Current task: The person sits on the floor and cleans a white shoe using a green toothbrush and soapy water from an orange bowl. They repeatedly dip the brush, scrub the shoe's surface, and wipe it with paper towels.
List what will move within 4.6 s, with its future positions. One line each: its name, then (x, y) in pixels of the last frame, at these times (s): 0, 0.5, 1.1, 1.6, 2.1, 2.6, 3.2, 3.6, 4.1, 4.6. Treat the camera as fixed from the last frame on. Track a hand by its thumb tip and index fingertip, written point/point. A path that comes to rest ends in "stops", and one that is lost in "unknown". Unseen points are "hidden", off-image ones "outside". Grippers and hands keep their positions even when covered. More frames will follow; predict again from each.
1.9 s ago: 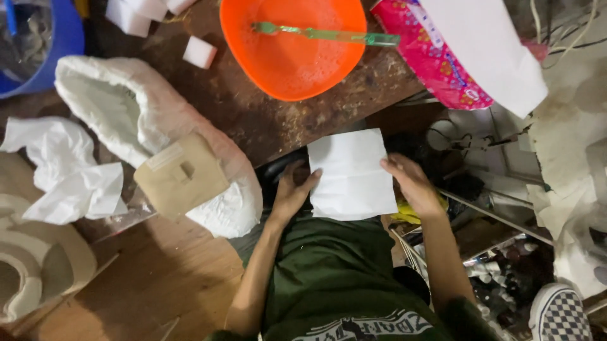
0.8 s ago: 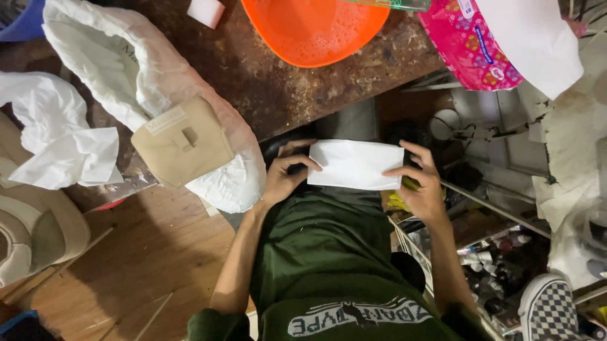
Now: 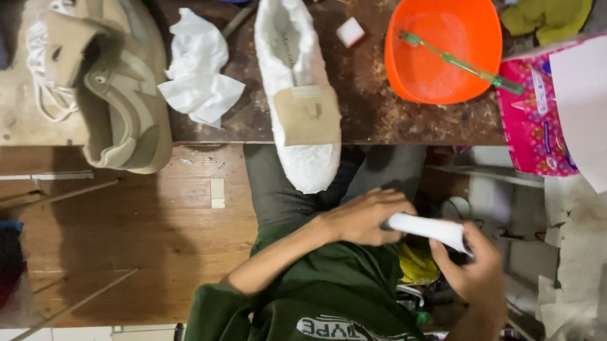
folded white paper towel: (429, 229) (346, 232) (306, 108) (323, 130) (321, 139) (309, 140) (308, 138) (307, 133) (311, 122) (314, 136)
left hand: (398, 232)/(411, 219) (306, 257)/(310, 236) (258, 123)/(258, 113) (288, 151)/(274, 143) (304, 161)/(295, 135) (289, 156)/(280, 156) (273, 144)/(271, 122) (267, 138)/(271, 123) (271, 129)/(274, 113) (271, 139)/(276, 123)
right hand: (435, 241)/(445, 242) (361, 230)/(356, 219) (335, 108)/(332, 105) (347, 123)/(351, 121) (346, 131)/(350, 130) (334, 132)/(350, 126) (348, 126)/(350, 111) (359, 117)/(350, 113) (385, 137)/(415, 138) (333, 148)/(360, 108)

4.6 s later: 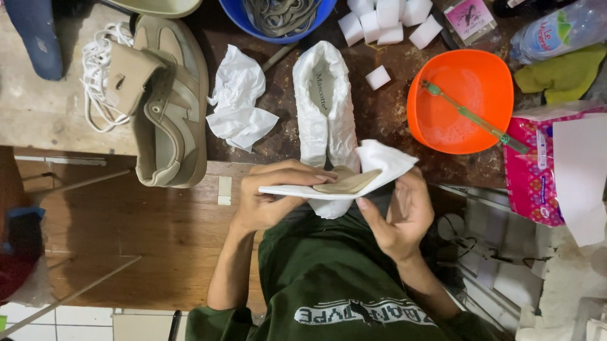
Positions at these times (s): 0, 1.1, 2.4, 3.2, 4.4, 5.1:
folded white paper towel: (349, 189) (349, 176) (346, 181) (345, 184) (327, 233) (345, 215)
left hand: (315, 193)/(322, 182) (311, 175)/(316, 164) (310, 178)/(316, 167) (312, 180)/(320, 171) (323, 230)/(295, 214) (318, 224)/(333, 216)
right hand: (360, 195)/(387, 166) (364, 181)/(387, 162) (364, 187)/(391, 157) (372, 186)/(395, 167) (341, 215)/(344, 209) (351, 214)/(351, 212)

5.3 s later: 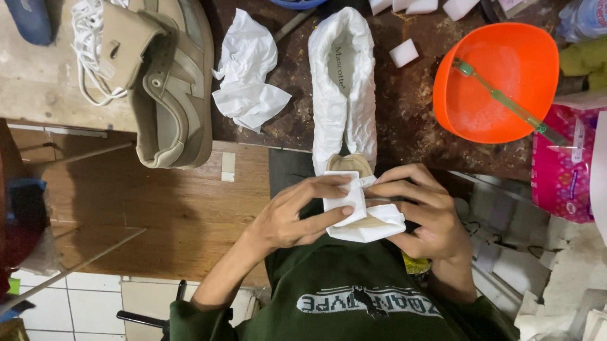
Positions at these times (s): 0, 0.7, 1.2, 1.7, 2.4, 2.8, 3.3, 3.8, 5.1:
folded white paper towel: (364, 210) (365, 206) (367, 207) (363, 208) (362, 202) (361, 205) (361, 207) (369, 205) (384, 205)
green toothbrush: (510, 102) (510, 102) (510, 102) (510, 102) (510, 102) (510, 102) (510, 102) (510, 102) (542, 93)
shoe wrapped in white tissue: (344, 104) (345, 101) (346, 102) (344, 103) (343, 103) (342, 102) (344, 102) (354, 98) (370, 100)
left hand: (331, 224)/(352, 213) (341, 231)/(355, 221) (343, 235)/(355, 224) (345, 230)/(354, 228) (350, 213)/(348, 213) (351, 223)/(359, 216) (344, 229)/(367, 218) (361, 233)/(376, 229) (389, 219)/(383, 212)
right hand: (370, 217)/(373, 211) (381, 231)/(368, 219) (385, 235)/(375, 218) (382, 229)/(375, 228) (380, 210)/(386, 224) (374, 222)/(376, 225) (376, 233)/(381, 222) (385, 234)/(387, 231) (572, 110)/(563, 102)

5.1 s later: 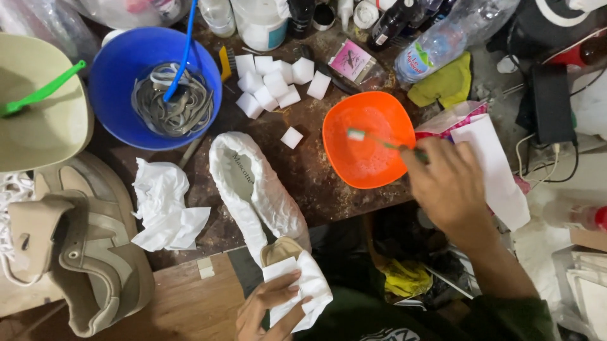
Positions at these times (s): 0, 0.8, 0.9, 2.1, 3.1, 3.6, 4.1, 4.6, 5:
folded white paper towel: (302, 289) (288, 292) (288, 293) (288, 293) (287, 293) (297, 289) (289, 285) (298, 283) (286, 286)
green toothbrush: (389, 145) (357, 221) (337, 257) (319, 258) (305, 255) (408, 141) (402, 147) (393, 156) (334, 258)
shoe wrapped in white tissue: (258, 204) (240, 202) (240, 201) (241, 205) (241, 204) (256, 201) (258, 205) (259, 199) (240, 198)
left hand: (309, 301)/(303, 296) (296, 306)/(292, 309) (299, 306)/(290, 310) (298, 304)/(292, 309) (297, 305)/(291, 308) (303, 308)/(304, 303) (297, 300)/(288, 288) (308, 303)/(303, 297) (300, 296)/(291, 298)
right hand: (415, 150)/(406, 147) (386, 223)/(383, 213) (370, 251)/(361, 247) (350, 247)/(336, 254) (333, 245)/(323, 250) (432, 151)/(430, 146) (420, 160)/(409, 147) (425, 172)/(418, 164) (369, 245)/(356, 245)

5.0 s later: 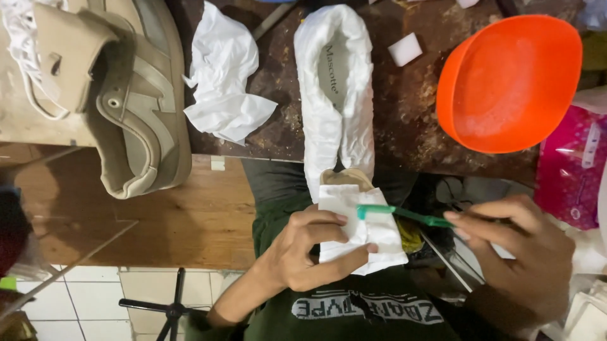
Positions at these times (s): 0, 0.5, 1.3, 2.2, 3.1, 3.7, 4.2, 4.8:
folded white paper towel: (360, 229) (359, 229) (362, 229) (363, 230) (362, 231) (366, 233) (298, 200) (369, 222)
green toothbrush: (427, 219) (421, 217) (395, 204) (401, 201) (431, 226) (553, 102) (586, 118) (491, 179)
shoe wrapped in white tissue: (337, 106) (334, 109) (338, 110) (340, 111) (339, 110) (351, 118) (292, 116) (348, 104)
left hand: (371, 244)/(366, 244) (365, 245)/(365, 245) (368, 246)/(367, 246) (371, 243)/(366, 245) (373, 245)/(366, 247) (370, 249)/(372, 250) (303, 217)/(289, 210) (376, 240)/(374, 240)
right hand: (466, 217)/(453, 212) (452, 214)/(436, 215) (425, 197)/(411, 201) (431, 202)/(424, 202) (472, 226)/(447, 223) (580, 136)/(575, 115) (602, 143)/(599, 127) (504, 188)/(519, 180)

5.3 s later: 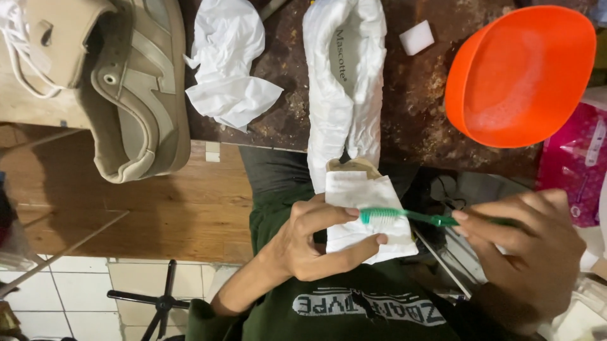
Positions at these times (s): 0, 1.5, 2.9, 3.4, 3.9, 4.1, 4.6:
folded white paper towel: (370, 216) (371, 219) (387, 222) (403, 217) (394, 221) (390, 219) (392, 208)
green toothbrush: (436, 219) (442, 207) (571, 104) (562, 113) (557, 122) (562, 129) (564, 136)
shoe wrapped in white tissue: (344, 97) (347, 100) (379, 99) (393, 95) (371, 101) stops
left hand: (377, 229)/(377, 234) (385, 234)/(378, 241) (389, 241)/(392, 240) (402, 252)/(398, 230) (382, 229)/(391, 220) (381, 229)/(385, 219) (386, 218)/(389, 206)
right hand: (457, 217)/(452, 220) (457, 206)/(468, 208) (584, 131)/(593, 124) (581, 137)/(582, 130) (574, 148)/(584, 135) (574, 150)/(585, 141) (573, 155)/(588, 153)

